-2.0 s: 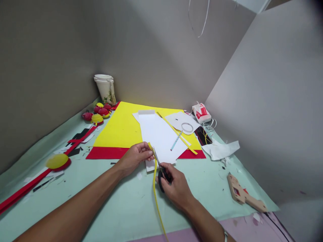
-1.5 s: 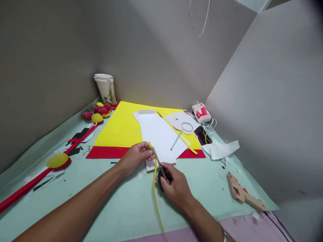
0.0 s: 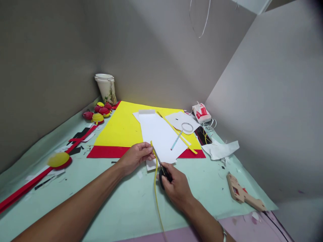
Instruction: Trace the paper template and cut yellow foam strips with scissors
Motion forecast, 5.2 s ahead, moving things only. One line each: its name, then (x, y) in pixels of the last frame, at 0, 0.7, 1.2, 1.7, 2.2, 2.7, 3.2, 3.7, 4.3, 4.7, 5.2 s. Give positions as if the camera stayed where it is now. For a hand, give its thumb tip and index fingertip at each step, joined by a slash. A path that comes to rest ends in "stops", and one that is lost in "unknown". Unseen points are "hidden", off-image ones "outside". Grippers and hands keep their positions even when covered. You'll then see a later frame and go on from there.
long yellow foam strip: (155, 190) (154, 190) (156, 190) (154, 190) (152, 190) (154, 191) (154, 190) (151, 191) (152, 191) (154, 191) (149, 191)

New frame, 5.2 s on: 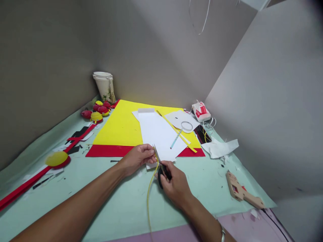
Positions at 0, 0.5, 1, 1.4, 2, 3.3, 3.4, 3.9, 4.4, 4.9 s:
black-handled scissors: (160, 164) (164, 162) (168, 157) (165, 158) (166, 159) (174, 154) (175, 154) (169, 159) (165, 163) (167, 159)
long yellow foam strip: (148, 190) (160, 190) (166, 184) (164, 172) (166, 175) (174, 170) (175, 170) (162, 164) (147, 149) (146, 143)
left hand: (157, 151)/(153, 154) (155, 149)/(152, 152) (151, 144)/(148, 147) (148, 141)/(145, 144) (136, 136)/(136, 138) (154, 151)/(154, 156) (157, 156)/(157, 162) (153, 144)/(151, 149) (142, 136)/(140, 139) (139, 131)/(138, 139)
right hand: (162, 176)/(159, 165) (163, 171)/(161, 162) (168, 165)/(166, 155) (160, 172)/(163, 156) (163, 168)/(164, 158) (174, 159)/(171, 154) (174, 159)/(171, 153) (169, 163)/(164, 158) (163, 169)/(161, 163) (169, 161)/(162, 163)

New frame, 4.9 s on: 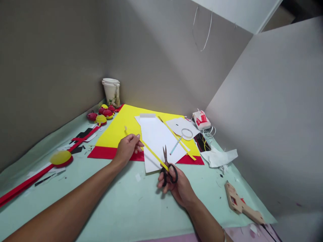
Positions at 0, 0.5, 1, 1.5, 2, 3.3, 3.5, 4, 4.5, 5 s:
black-handled scissors: (167, 165) (168, 165) (175, 163) (167, 164) (163, 148) (155, 141) stops
long yellow foam strip: (147, 147) (146, 149) (147, 152) (145, 159) (144, 161) (144, 174) (143, 172) (150, 167) (150, 164) (152, 162)
left hand: (141, 135)/(140, 143) (137, 136)/(137, 139) (139, 137)/(137, 141) (143, 138)/(141, 142) (140, 140)/(138, 144) (149, 149)/(150, 153) (152, 152)/(150, 158) (156, 160)/(152, 165) (153, 161)/(149, 164) (153, 151)/(149, 158)
right hand: (169, 166)/(162, 168) (171, 168)/(163, 167) (174, 165)/(172, 160) (165, 174)/(167, 162) (164, 157)/(167, 150) (146, 145)/(143, 146) (151, 142)/(149, 146) (160, 138)/(156, 140) (161, 137)/(159, 137) (159, 139)/(155, 141)

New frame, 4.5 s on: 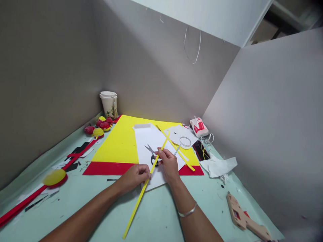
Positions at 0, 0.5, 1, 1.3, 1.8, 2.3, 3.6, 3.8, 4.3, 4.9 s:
long yellow foam strip: (148, 179) (151, 176) (144, 192) (146, 189) (145, 190) (143, 192) (147, 200) (148, 200) (147, 199) (152, 199)
left hand: (151, 176)/(148, 179) (151, 165)/(147, 172) (144, 157)/(144, 160) (145, 159)/(142, 165) (150, 168)/(147, 172) (150, 169)/(148, 173) (144, 159)/(143, 161) (143, 158)/(142, 161) (144, 158)/(143, 161) (142, 154)/(141, 162)
right hand: (159, 150)/(157, 149) (156, 152)/(153, 154) (140, 169)/(140, 176) (144, 163)/(141, 168) (148, 159)/(146, 162) (151, 158)/(150, 160) (145, 165)/(143, 164) (145, 165)/(143, 165) (145, 164)/(143, 166) (156, 161)/(154, 156)

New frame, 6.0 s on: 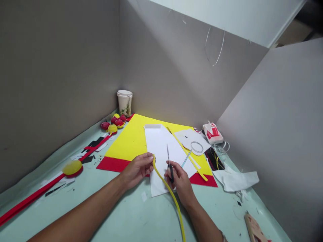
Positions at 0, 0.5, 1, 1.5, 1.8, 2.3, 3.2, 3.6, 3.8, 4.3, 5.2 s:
black-handled scissors: (170, 165) (162, 175) (167, 169) (160, 175) stops
long yellow foam strip: (174, 196) (160, 197) (172, 199) (156, 198) (156, 197) (157, 198) (158, 199) stops
right hand: (169, 168)/(167, 164) (156, 182)/(158, 175) (163, 173)/(162, 168) (160, 185)/(157, 174) (161, 187)/(157, 174) (162, 186)/(158, 174) (163, 186)/(159, 173) (163, 186)/(159, 173) (163, 186)/(159, 173) (163, 185)/(159, 173) (161, 183)/(159, 173)

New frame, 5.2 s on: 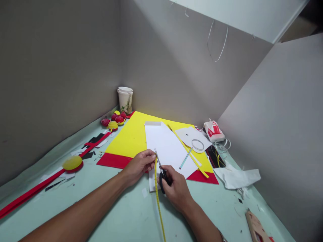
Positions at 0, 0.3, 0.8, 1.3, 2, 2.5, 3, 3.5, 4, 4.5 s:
black-handled scissors: (161, 169) (161, 169) (163, 170) (167, 166) (160, 169) stops
left hand: (157, 156)/(155, 160) (157, 156)/(155, 159) (154, 152)/(153, 155) (156, 157)/(157, 153) (156, 154)/(154, 155) stops
right hand: (161, 180)/(159, 170) (163, 180)/(159, 169) (160, 176)/(159, 170) (164, 169)/(164, 165) (158, 179)/(158, 171) (158, 179)/(158, 171) (161, 180)/(158, 170) (162, 180)/(159, 170) (163, 180)/(159, 170) (160, 178)/(159, 171)

